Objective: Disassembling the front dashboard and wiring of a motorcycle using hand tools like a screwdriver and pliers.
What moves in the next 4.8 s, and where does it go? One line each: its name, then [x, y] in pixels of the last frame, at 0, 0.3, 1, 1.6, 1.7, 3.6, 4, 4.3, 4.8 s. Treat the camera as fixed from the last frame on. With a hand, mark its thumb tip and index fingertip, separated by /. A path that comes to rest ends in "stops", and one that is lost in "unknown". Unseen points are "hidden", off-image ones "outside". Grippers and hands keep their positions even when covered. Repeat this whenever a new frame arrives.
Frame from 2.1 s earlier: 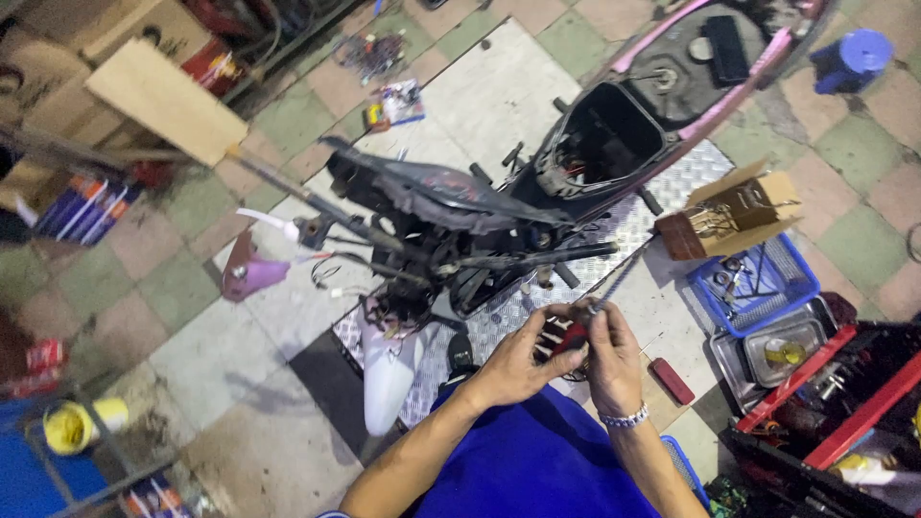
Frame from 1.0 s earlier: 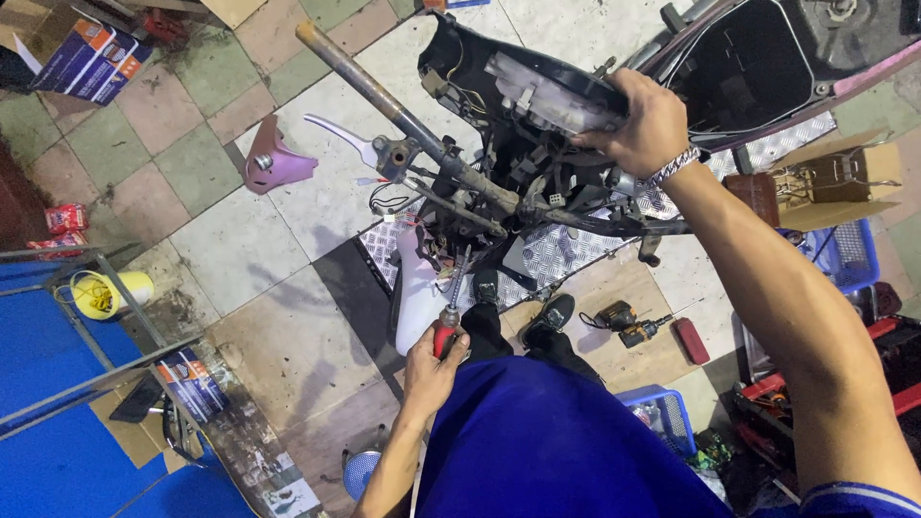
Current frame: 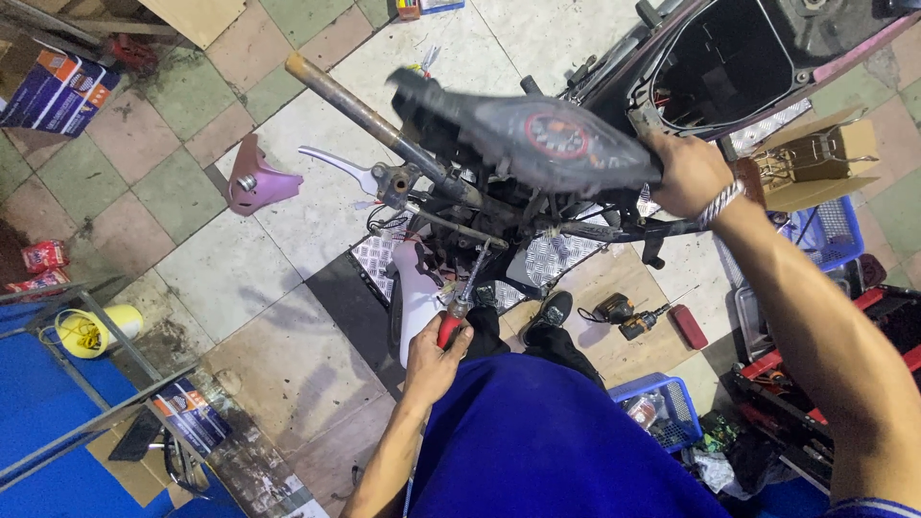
black dashboard cover with speedometer: [535, 137] [539, 144] [560, 151] stops
red-handled screwdriver: [456, 312] [462, 303] [459, 345] [246, 321] [259, 327] outside outside [877, 494] outside
left hand: [471, 328]/[467, 329] [475, 320]/[469, 321] [469, 364]/[467, 333] [106, 306]/[120, 297] [139, 246]/[152, 237] outside outside [911, 461]/[898, 474] outside
right hand: [651, 190]/[643, 153] [652, 203]/[646, 160] [472, 348]/[463, 310] [248, 293]/[245, 297] [269, 292]/[272, 290] outside/[641, 514] outside [913, 506]/[868, 464] outside

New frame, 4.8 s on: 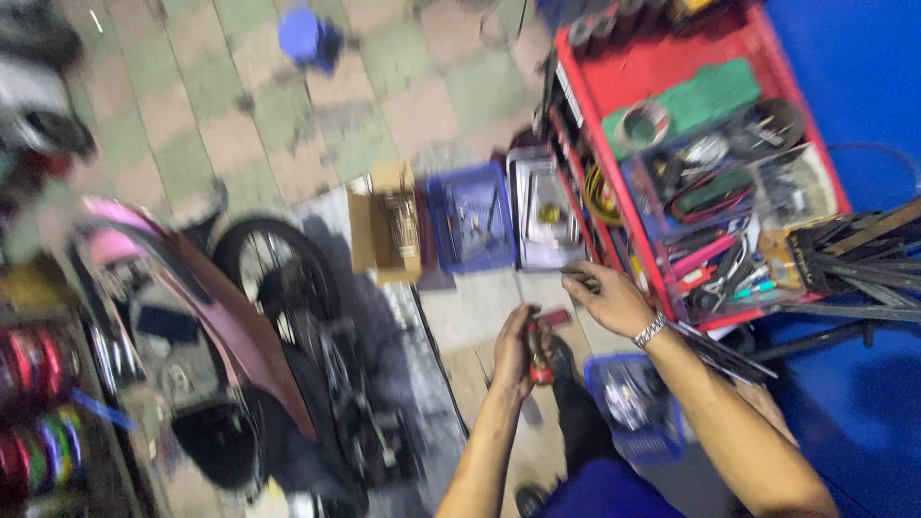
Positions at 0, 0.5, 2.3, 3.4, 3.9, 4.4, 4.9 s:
red-handled screwdriver: [538, 353] [531, 371] hidden hidden hidden hidden hidden
left hand: [526, 305]/[538, 310] [535, 353]/[535, 355] [474, 508]/[469, 495] unknown
right hand: [563, 280]/[562, 270] [527, 336]/[535, 339] outside unknown

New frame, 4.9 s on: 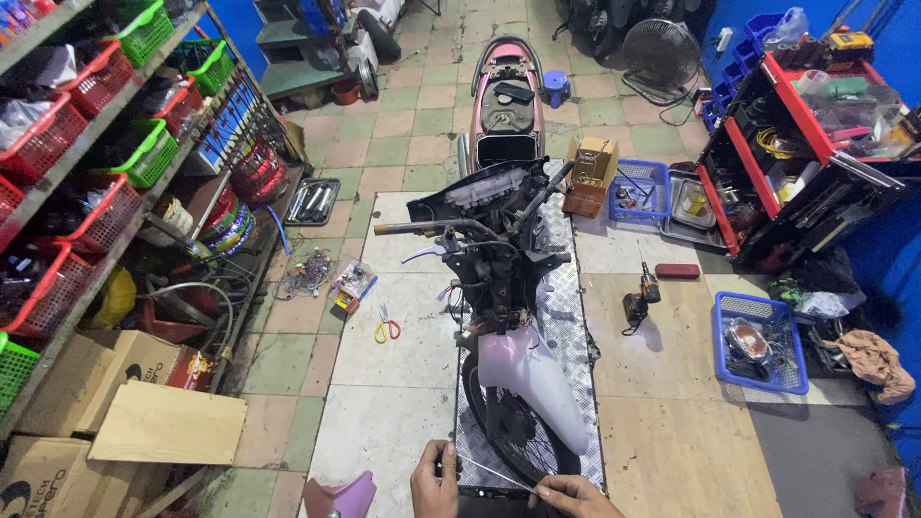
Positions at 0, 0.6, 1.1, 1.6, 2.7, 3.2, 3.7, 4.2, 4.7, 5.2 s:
thin yellow-handled screwdriver: [515, 483] [550, 432] [497, 358] [430, 307] [386, 308] [409, 265] [417, 259] [418, 253] [426, 269] [429, 281]
left hand: [449, 444]/[454, 457] [478, 389]/[483, 400] [443, 313]/[446, 327] [363, 232]/[363, 228] [410, 214]/[416, 202] [408, 218]/[416, 197] [411, 217]/[415, 197] [409, 217]/[415, 196] [409, 215]/[415, 197] [414, 221]/[418, 200]
right hand: [534, 488]/[530, 505] [571, 443]/[549, 443] [519, 375]/[501, 376] [433, 312]/[423, 310] [377, 312]/[381, 310] [397, 279]/[407, 270] [406, 267]/[415, 264] [408, 258]/[417, 253] [414, 275]/[424, 272] [416, 287]/[427, 285]

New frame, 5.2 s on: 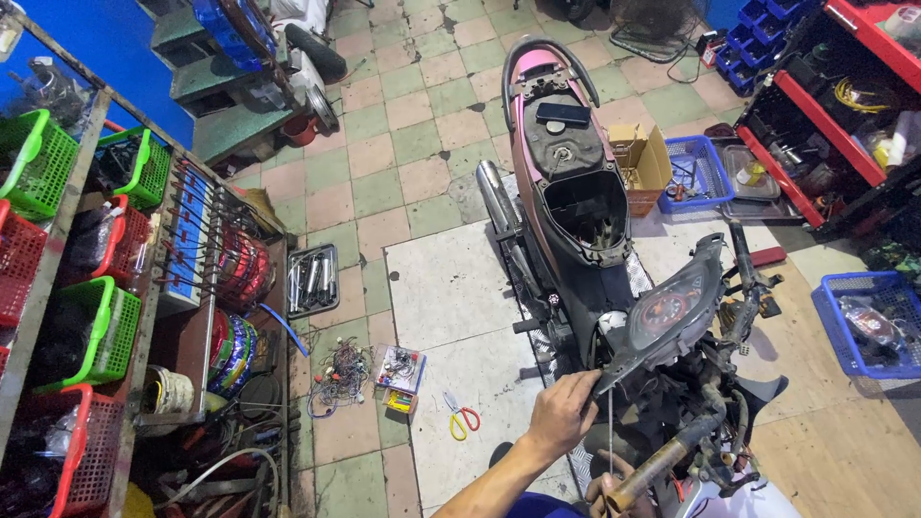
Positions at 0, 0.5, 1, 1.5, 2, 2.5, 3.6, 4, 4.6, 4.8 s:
black dashboard cover with speedometer: [669, 311] [671, 312] [669, 309] [670, 310] [670, 310] [671, 310] [682, 314] [674, 329] [666, 347] [664, 340]
thin yellow-handled screwdriver: [610, 452] [605, 453] [603, 456] [604, 456] [602, 458] [602, 457] [612, 459] [612, 465] [600, 492] [604, 476]
left hand: [595, 401]/[597, 371] [594, 404]/[599, 372] [603, 402]/[601, 375] [604, 403]/[601, 378] [603, 403]/[601, 378] [603, 402]/[601, 377] [631, 382]/[621, 385] [620, 376]/[608, 370] [618, 381]/[620, 381] [613, 378]/[617, 378]
right hand: [604, 473]/[602, 452] [595, 479]/[595, 455] [593, 478]/[592, 456] [594, 478]/[591, 458] [599, 475]/[589, 458] [599, 477]/[590, 458] [620, 508]/[615, 499] [613, 504]/[608, 484] outside/[595, 500] [609, 514]/[608, 501]

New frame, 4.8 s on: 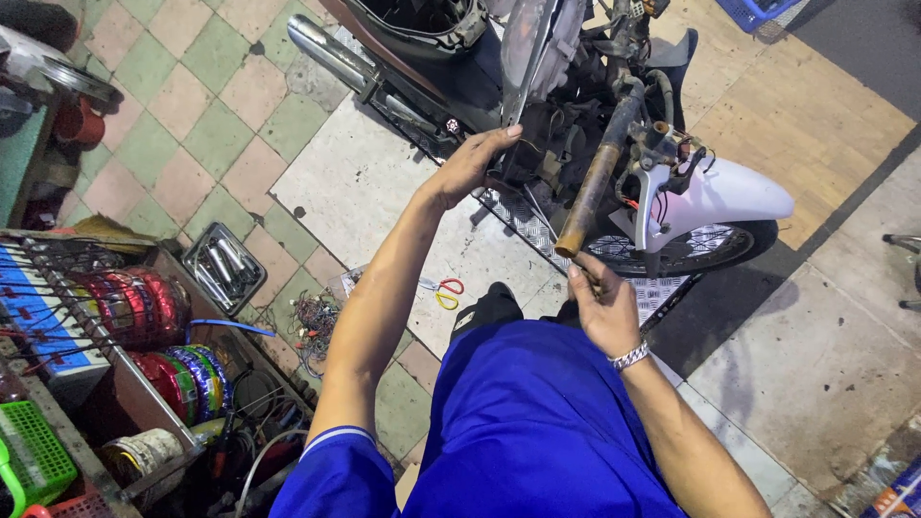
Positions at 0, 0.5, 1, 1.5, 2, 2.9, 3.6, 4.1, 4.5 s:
thin yellow-handled screwdriver: [554, 237] [558, 231] [556, 228] [559, 226] [557, 221] [669, 59] [561, 93] [575, 65] [565, 90]
left hand: [513, 132]/[523, 135] [506, 131]/[528, 140] [506, 138]/[517, 125] [500, 147]/[518, 134] [516, 176]/[495, 161] [513, 180]/[488, 164] stops
right hand: [575, 267]/[570, 256] [580, 240]/[564, 242] [573, 242]/[559, 240] [574, 234]/[564, 239] [566, 228]/[558, 224] [717, 56]/[694, 53] [572, 75]/[566, 89] [599, 42]/[590, 64] [575, 77]/[563, 93]

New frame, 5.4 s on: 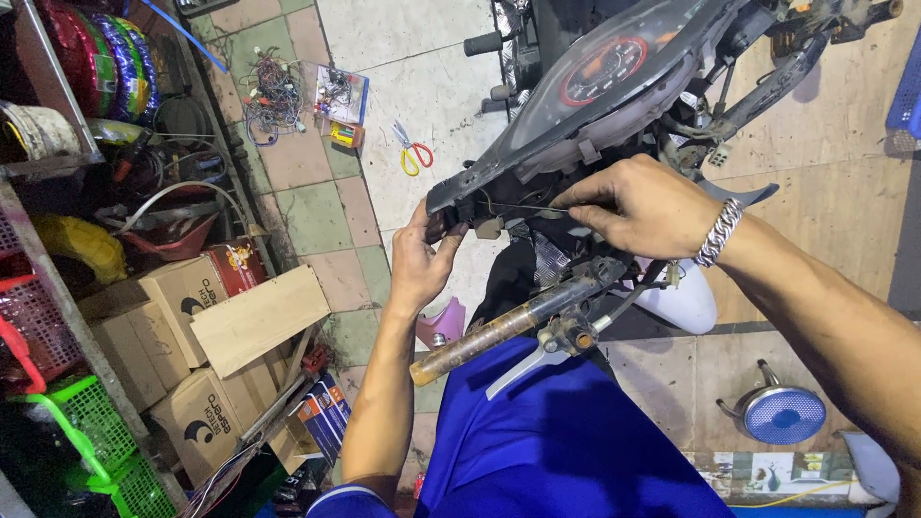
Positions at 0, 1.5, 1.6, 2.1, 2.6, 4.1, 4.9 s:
black dashboard cover with speedometer: [604, 79] [609, 74] [591, 83] [616, 69] [619, 86] [624, 69] [623, 79]
thin yellow-handled screwdriver: [558, 210] [513, 266] [501, 252] [523, 210] [522, 218] [514, 219] [523, 222]
left hand: [461, 228]/[453, 196] [446, 225]/[450, 184] [437, 198]/[450, 181] [458, 177]/[470, 164] [465, 186]/[482, 178] [467, 180]/[485, 179] [470, 181]/[484, 182]
right hand: [575, 211]/[556, 205] [508, 250]/[537, 253] [501, 253]/[500, 230] [506, 219]/[520, 219] [497, 219]/[504, 221] [495, 214]/[500, 223] [492, 223]/[499, 229]

